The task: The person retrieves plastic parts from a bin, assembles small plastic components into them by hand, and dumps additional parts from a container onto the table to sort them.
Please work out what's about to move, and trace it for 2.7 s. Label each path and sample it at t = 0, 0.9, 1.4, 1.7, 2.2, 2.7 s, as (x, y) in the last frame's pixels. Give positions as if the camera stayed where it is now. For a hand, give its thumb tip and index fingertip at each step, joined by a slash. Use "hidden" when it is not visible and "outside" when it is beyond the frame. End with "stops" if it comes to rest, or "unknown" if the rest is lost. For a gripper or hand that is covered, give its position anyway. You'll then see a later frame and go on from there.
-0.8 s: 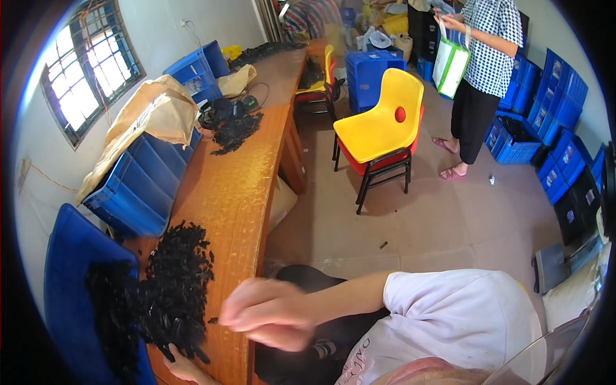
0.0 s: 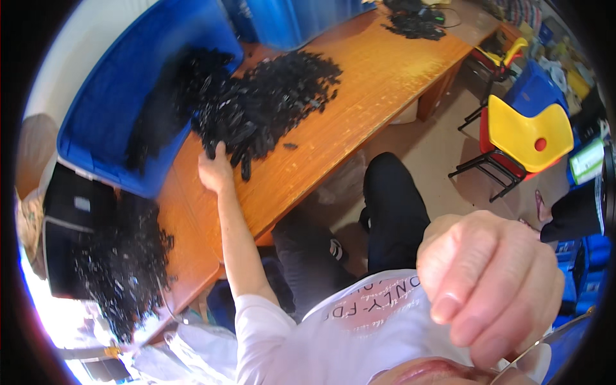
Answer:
right hand: (504, 357)/(484, 352) (526, 331)/(508, 331) (474, 305)/(481, 290) (408, 320)/(441, 302) (359, 321)/(402, 311) (350, 311)/(390, 314)

